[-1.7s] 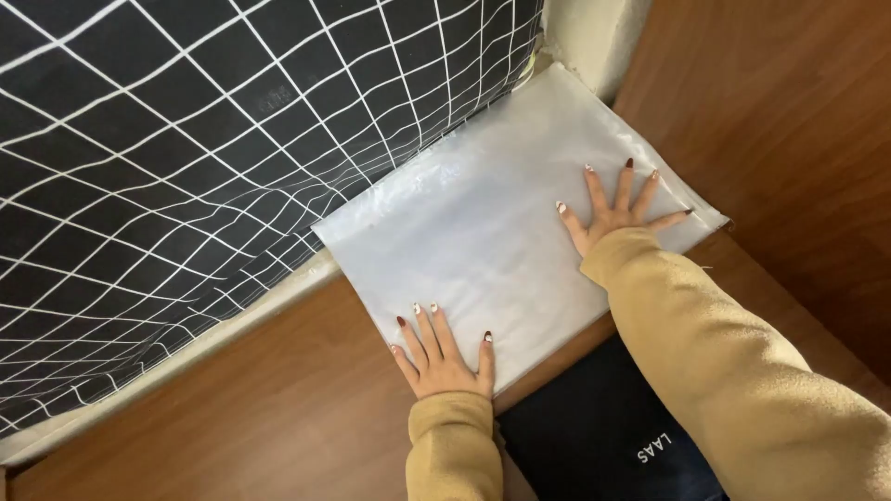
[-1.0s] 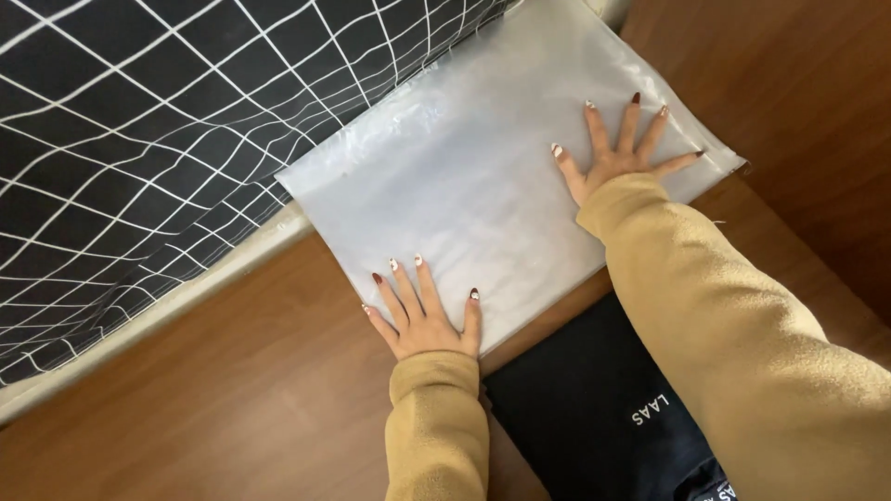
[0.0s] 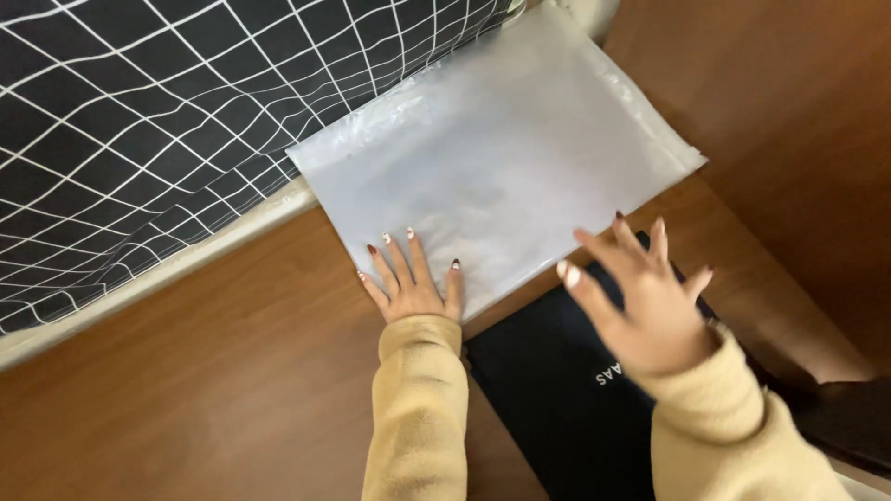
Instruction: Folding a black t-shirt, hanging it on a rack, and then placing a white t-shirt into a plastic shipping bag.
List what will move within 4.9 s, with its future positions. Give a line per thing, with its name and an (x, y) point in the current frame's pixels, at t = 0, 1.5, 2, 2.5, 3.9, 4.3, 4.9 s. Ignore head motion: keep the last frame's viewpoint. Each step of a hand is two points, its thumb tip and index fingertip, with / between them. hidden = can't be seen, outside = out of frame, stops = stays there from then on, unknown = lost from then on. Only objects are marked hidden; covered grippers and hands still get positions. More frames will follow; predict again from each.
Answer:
black LAAS t-shirt: (585, 397) outside outside outside outside outside outside
left hand: (454, 268)/(409, 233) (266, 488)/(251, 460) outside outside outside outside outside
right hand: (567, 275)/(576, 233) (346, 474)/(357, 422) outside outside outside outside outside

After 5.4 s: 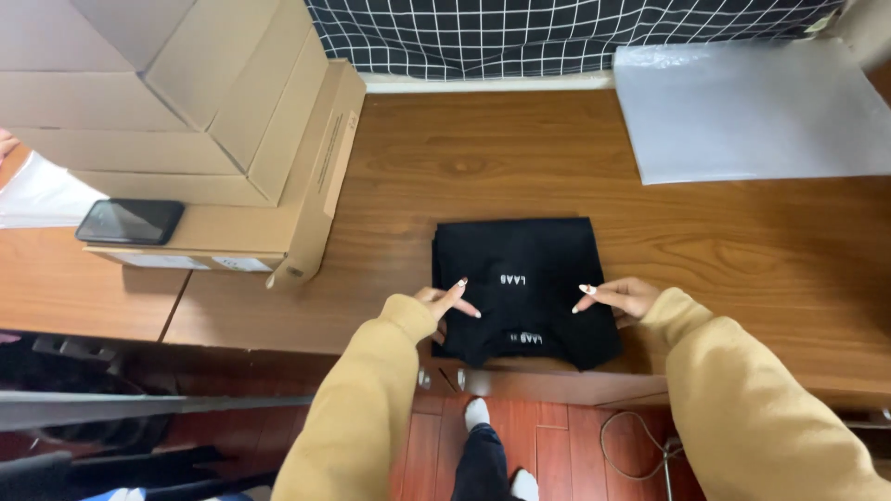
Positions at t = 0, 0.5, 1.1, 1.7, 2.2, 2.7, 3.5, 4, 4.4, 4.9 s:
black LAAS t-shirt: (521, 288) (512, 235) (515, 246) (517, 224) (523, 213) (512, 200) (514, 193) stops
left hand: (462, 282)/(472, 305) (423, 126)/(414, 113) (483, 196)/(472, 165) (493, 156)/(476, 122) (497, 131)/(492, 107) (452, 223)/(427, 234) (500, 257)/(495, 208) (470, 297)/(449, 233) (472, 268)/(452, 233) (452, 257)/(436, 250)
right hand: (589, 290)/(580, 304) (625, 94)/(600, 101) (517, 195)/(516, 170) (518, 154)/(537, 129) (521, 130)/(536, 105) (565, 213)/(590, 213) (505, 227)/(508, 186) (555, 241)/(564, 200) (564, 235)/(566, 207) (587, 222)/(601, 195)

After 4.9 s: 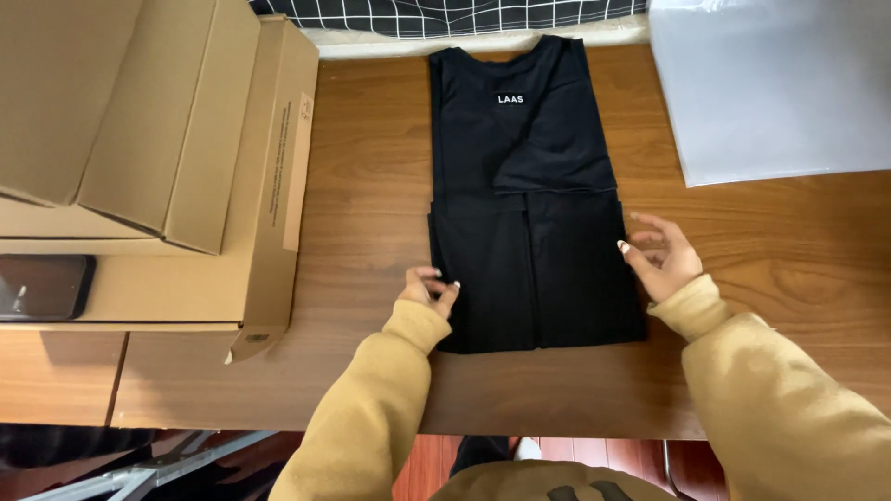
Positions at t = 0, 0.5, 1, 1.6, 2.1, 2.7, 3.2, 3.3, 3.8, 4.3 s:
black LAAS t-shirt: (526, 198) (528, 207) (528, 208) (549, 269) (537, 278) stops
left hand: (455, 286)/(434, 276) (474, 340)/(461, 326) (473, 329)/(471, 313) (451, 354)/(455, 297) (471, 438)/(477, 441) (541, 411)/(537, 372) (540, 452)/(516, 410) (529, 459)/(521, 417) (525, 322)/(518, 285) (531, 349)/(524, 306)
right hand: (625, 250)/(643, 214) (625, 341)/(626, 323) (640, 308)/(634, 299) (686, 314)/(651, 296) (655, 416)/(659, 436) (559, 400)/(557, 360) (575, 462)/(578, 410) (585, 464)/(573, 415) (551, 322)/(545, 285) (552, 342)/(549, 300)

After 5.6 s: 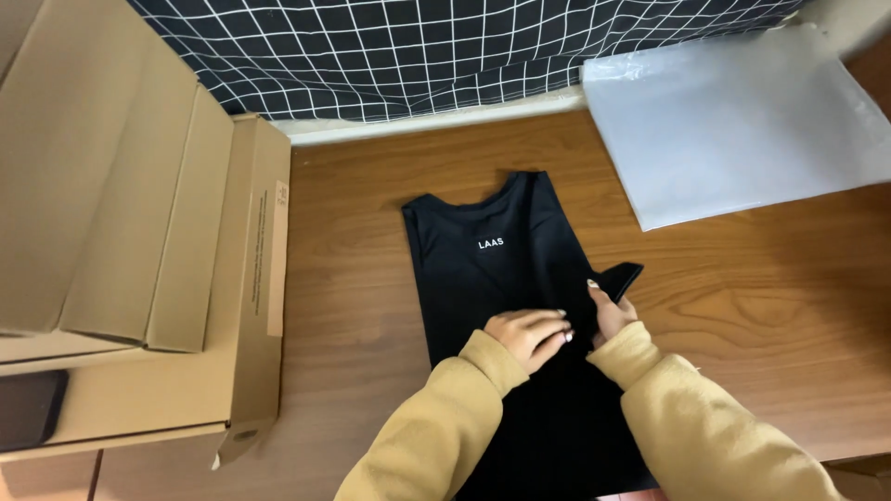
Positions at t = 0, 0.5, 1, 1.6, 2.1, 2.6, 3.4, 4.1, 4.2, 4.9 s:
black LAAS t-shirt: (522, 334) (532, 322) (535, 314) (540, 316) (543, 316) (532, 315) (538, 302) (553, 323) stops
left hand: (566, 334)/(568, 327) (535, 267)/(527, 231) (582, 218)/(564, 191) (587, 208)/(559, 173) (564, 382)/(551, 344) (578, 444)/(558, 395) (567, 451)/(531, 392) (655, 450)/(633, 393) (659, 451)/(633, 392) (637, 366)/(608, 320)
right hand: (588, 278)/(602, 285) (652, 226)/(647, 220) (728, 213)/(718, 219) (760, 202)/(778, 179) (668, 406)/(665, 434) (636, 424)/(643, 434) (770, 402)/(766, 397) (671, 426)/(675, 383) (699, 416)/(703, 372) (621, 342)/(615, 305)

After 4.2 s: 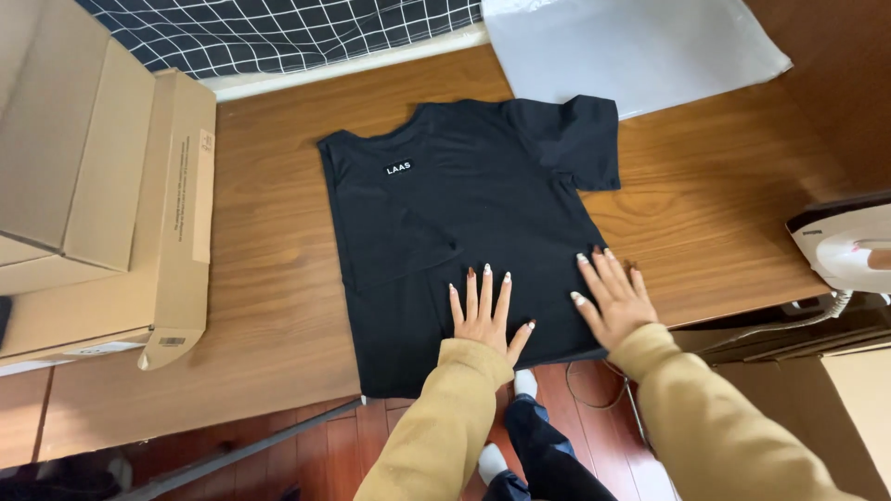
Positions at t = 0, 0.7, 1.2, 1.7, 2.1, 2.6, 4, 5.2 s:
black LAAS t-shirt: (468, 248) (468, 248) (468, 248) (468, 248) (468, 248) (468, 248) (489, 246) (482, 236)
left hand: (531, 326)/(507, 276) (515, 257)/(488, 218) (477, 191)/(467, 178) (483, 184)/(448, 154) (486, 188)/(456, 153) (508, 135)/(502, 103) (368, 266)/(343, 271) (325, 247)/(352, 296)
right hand: (577, 300)/(579, 260) (509, 243)/(499, 209) (479, 195)/(466, 174) (457, 161)/(442, 136) (480, 127)/(470, 109) (539, 136)/(530, 110) (410, 221)/(403, 198) (369, 285)/(355, 270)

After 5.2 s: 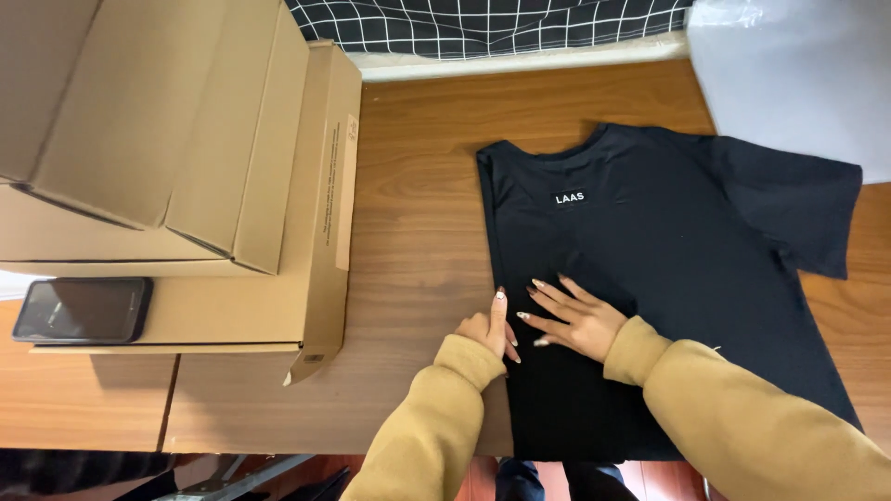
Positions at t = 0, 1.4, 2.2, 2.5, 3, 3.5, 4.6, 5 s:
black LAAS t-shirt: (654, 292) (636, 286) (627, 289) (627, 294) (619, 296) (621, 290) (606, 288) (607, 301)
left hand: (504, 292)/(519, 349) (482, 261)/(453, 224) (482, 225)/(467, 192) (467, 231)/(459, 198) (391, 274)/(396, 242) (504, 400)/(508, 403) (423, 406)/(420, 401) (449, 420)/(410, 404)
right hand: (536, 337)/(523, 318) (580, 238)/(587, 204) (584, 236)/(592, 201) (588, 240)/(595, 204) (586, 241)/(592, 206) (565, 332)/(562, 322) (562, 425)/(548, 381) (689, 378)/(677, 339)

